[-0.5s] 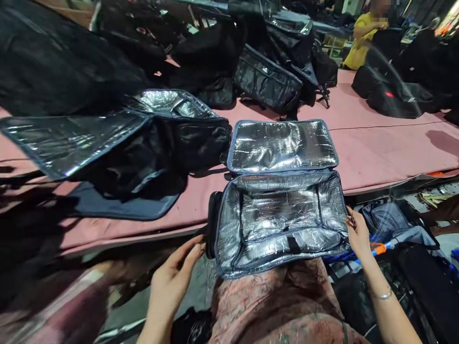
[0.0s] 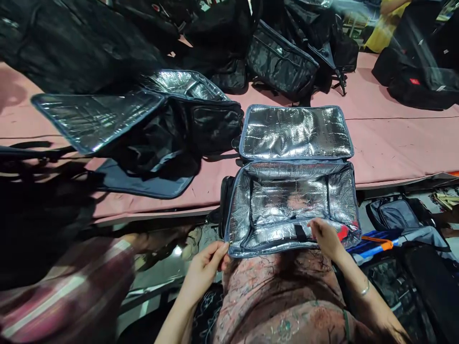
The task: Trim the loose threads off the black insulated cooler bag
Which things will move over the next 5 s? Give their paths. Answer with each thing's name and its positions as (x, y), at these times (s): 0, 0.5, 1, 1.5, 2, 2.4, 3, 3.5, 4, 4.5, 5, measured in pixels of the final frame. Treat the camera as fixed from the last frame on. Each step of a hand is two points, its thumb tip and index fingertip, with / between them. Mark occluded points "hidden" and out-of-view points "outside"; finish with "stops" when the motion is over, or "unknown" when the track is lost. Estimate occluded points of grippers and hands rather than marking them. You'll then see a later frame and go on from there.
thread snips with red ribbon: (326, 229) (322, 232) (319, 232) (315, 234) (313, 233) (321, 239) (316, 234) (321, 233) (310, 240) (325, 232) (316, 239)
left hand: (231, 246)/(228, 262) (268, 230)/(268, 234) (305, 243)/(298, 228) (305, 242)/(297, 229) (305, 238)/(302, 230) (295, 227)/(292, 230) (305, 242)/(306, 243) (306, 246)/(301, 245) stops
right hand: (312, 227)/(310, 229) (311, 230)/(309, 235) (313, 232)/(312, 228) (312, 234)/(309, 233) (305, 237)/(304, 236) (311, 240)/(311, 240) (311, 237)/(307, 236) (313, 230)/(311, 234) (310, 243)/(309, 245) (316, 228)/(316, 234) (314, 243)/(313, 238)

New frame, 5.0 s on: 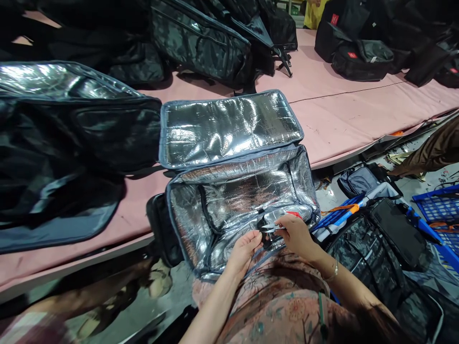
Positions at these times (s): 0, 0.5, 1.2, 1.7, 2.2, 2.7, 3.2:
right hand: (278, 231)/(275, 227) (280, 227)/(280, 226) (277, 226)/(275, 226) (279, 223)/(277, 222) (277, 228)/(276, 226) (282, 225)/(281, 223) (281, 222)/(281, 221)

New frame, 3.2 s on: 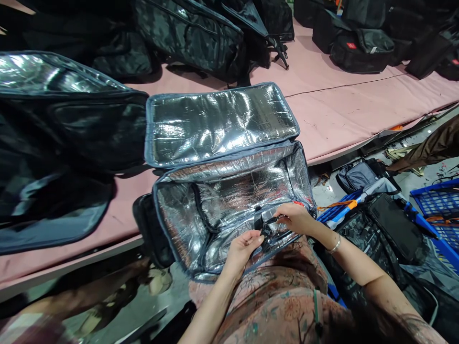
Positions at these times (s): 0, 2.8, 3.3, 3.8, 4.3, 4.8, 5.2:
black foil-lined cooler bag: (227, 183) hidden hidden (206, 197) (212, 189) (208, 188) (207, 188)
thread snips with red ribbon: (277, 219) hidden hidden hidden (261, 150) (267, 147) (262, 147)

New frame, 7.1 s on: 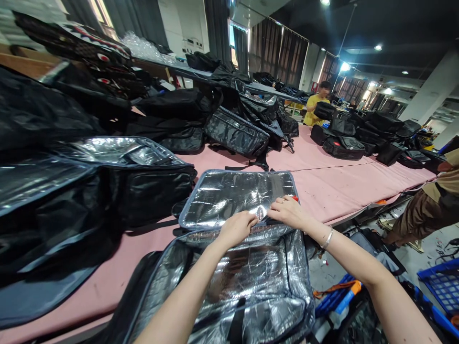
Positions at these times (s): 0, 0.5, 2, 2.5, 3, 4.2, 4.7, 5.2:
thread snips with red ribbon: (288, 202) (291, 205) (284, 213) (301, 211) (292, 218) (282, 215) (278, 221) (256, 218)
left hand: (256, 220)/(256, 226) (256, 221)/(257, 226) (254, 224)/(260, 222) (268, 227)/(269, 229) (251, 244)/(250, 248) (239, 232)/(242, 235) (233, 234)/(237, 243) (240, 232)/(242, 233)
right hand: (272, 214)/(274, 215) (275, 215)/(277, 218) (284, 213)/(280, 212) (284, 218)/(281, 218) (271, 223)/(266, 212) (263, 220)/(261, 221) (256, 222)/(255, 219) (249, 222)/(249, 222)

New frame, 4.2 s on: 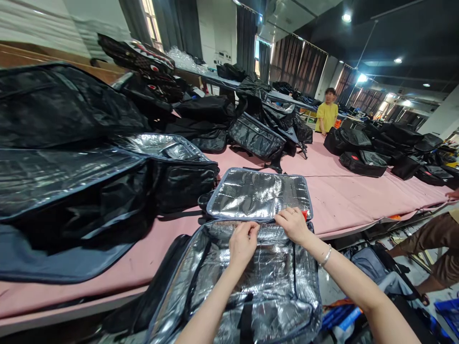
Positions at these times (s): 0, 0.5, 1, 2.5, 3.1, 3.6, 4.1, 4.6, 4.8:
black foil-lined cooler bag: (251, 248) (251, 249) (250, 248) (252, 249) (262, 225) (267, 202) (260, 228) (261, 244) (263, 244)
thread snips with red ribbon: (296, 216) (291, 221) (271, 217) (287, 218) (285, 223) (279, 225) (276, 238) (278, 236) (279, 235)
left hand: (256, 227)/(258, 230) (251, 228)/(253, 237) (257, 227)/(258, 229) (255, 224)/(257, 226) (251, 223)/(248, 220) unknown
right hand: (278, 218)/(275, 220) (272, 220)/(271, 217) (264, 219)/(264, 220) (284, 221)/(282, 222) (291, 228)/(281, 222) (277, 224)/(274, 227) (267, 223)/(271, 231) (270, 227)/(272, 236) (270, 227)/(271, 235)

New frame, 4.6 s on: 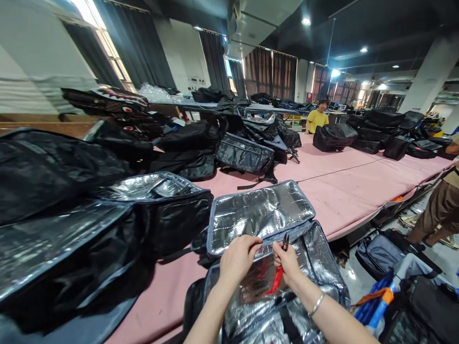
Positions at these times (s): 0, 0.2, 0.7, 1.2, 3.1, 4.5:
black foil-lined cooler bag: (269, 263) (270, 262) (268, 250) (266, 247) (272, 270) (272, 267)
left hand: (259, 244)/(261, 243) (266, 242)/(267, 243) (266, 242)/(266, 245) (266, 242)/(265, 244) (282, 254)/(287, 244) (271, 237)/(273, 241)
right hand: (274, 244)/(279, 251) (274, 243)/(277, 250) (282, 253)/(280, 250) (277, 257)/(275, 252) (279, 243)/(283, 250) (283, 248)/(284, 252)

